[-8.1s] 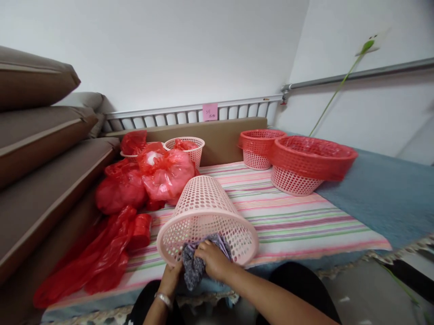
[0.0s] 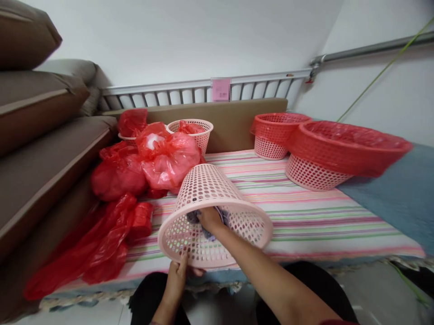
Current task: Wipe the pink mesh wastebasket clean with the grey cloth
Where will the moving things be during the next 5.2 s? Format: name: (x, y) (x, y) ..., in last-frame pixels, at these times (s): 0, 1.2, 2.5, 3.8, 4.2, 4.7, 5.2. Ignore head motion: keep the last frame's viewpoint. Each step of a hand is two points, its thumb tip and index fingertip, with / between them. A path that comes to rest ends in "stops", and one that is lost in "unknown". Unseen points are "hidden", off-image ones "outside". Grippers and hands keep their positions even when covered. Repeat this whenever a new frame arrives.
grey cloth: (207, 220) (206, 237) (215, 247) (210, 219) (209, 244) (209, 219) (218, 223)
left hand: (189, 250)/(196, 251) (194, 253)/(194, 250) (190, 253)/(186, 245) (197, 254)/(199, 257) (188, 251)/(186, 246) (191, 254)/(195, 253) (192, 252)/(195, 252)
right hand: (198, 215)/(194, 206) (203, 235)/(196, 230) (213, 252)/(206, 249) (203, 219)/(196, 214) (206, 250)/(197, 248) (204, 219)/(197, 212) unknown

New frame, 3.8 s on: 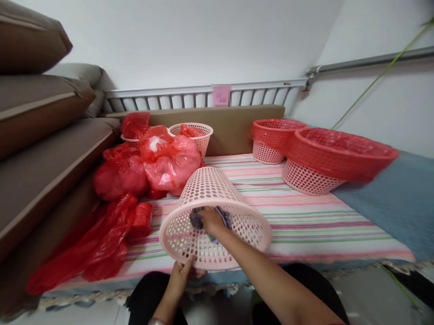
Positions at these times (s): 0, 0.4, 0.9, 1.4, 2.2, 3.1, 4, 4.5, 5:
pink mesh wastebasket: (213, 215) (208, 214) (211, 216) (210, 215) (228, 206) (231, 207) (220, 208) (221, 205) (215, 206)
grey cloth: (209, 220) (207, 245) (208, 220) (216, 224) (229, 231) (225, 213) (223, 206) (222, 224) (222, 245)
left hand: (195, 254)/(197, 258) (187, 250)/(184, 247) (190, 253)/(193, 253) (191, 251)/(193, 252) (217, 239)/(217, 245) (213, 237)/(216, 246) (202, 236)/(198, 234) stops
right hand: (202, 220)/(195, 215) (204, 250)/(195, 248) (203, 220)/(196, 213) unknown

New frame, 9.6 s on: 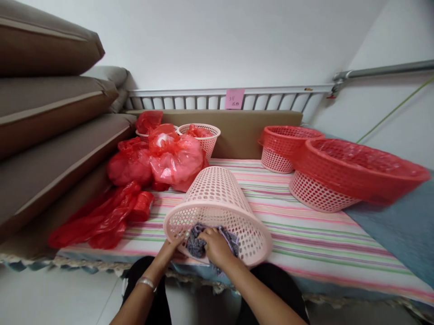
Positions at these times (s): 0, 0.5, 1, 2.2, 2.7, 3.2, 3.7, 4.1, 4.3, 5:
pink mesh wastebasket: (217, 214) (213, 211) (213, 211) (210, 211) (207, 210) (207, 209) (211, 212) (215, 210) (213, 212) (208, 210)
grey cloth: (210, 243) (212, 213) hidden (209, 212) (202, 224) (197, 239) (205, 211) (208, 214) (209, 215) (214, 226)
left hand: (189, 236)/(185, 227) (184, 234)/(183, 231) (184, 235)/(184, 233) (177, 230)/(183, 234) (178, 231)/(184, 236) (179, 229)/(184, 233) (177, 230)/(185, 234) (184, 235)/(184, 234) (184, 237)/(185, 236) (183, 235)/(181, 231)
right hand: (209, 243)/(198, 239) (204, 199)/(203, 191) unknown

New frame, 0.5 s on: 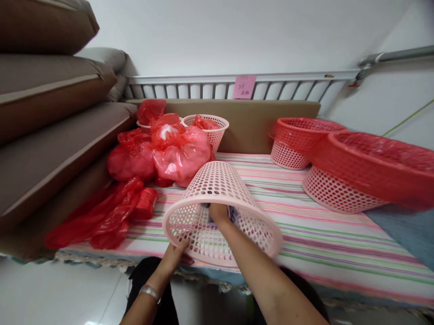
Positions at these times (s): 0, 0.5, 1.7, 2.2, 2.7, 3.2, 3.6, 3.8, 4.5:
grey cloth: (220, 212) hidden (216, 211) (209, 225) (205, 241) (213, 210) (215, 213) (217, 215) (223, 228)
left hand: (191, 236)/(189, 231) (190, 237)/(190, 233) (182, 231)/(189, 234) (184, 232)/(190, 236) (185, 231)/(190, 233) (183, 232)/(191, 235) (191, 237)/(190, 234) stops

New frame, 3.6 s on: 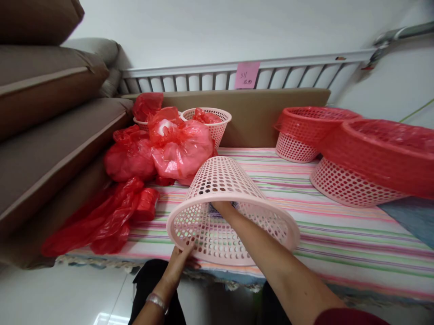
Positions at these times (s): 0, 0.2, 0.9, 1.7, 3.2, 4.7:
pink mesh wastebasket: (229, 209) (226, 211) (221, 209) (224, 208) (220, 208) (221, 211)
grey cloth: (220, 213) (223, 215) (230, 229) hidden (217, 210) hidden

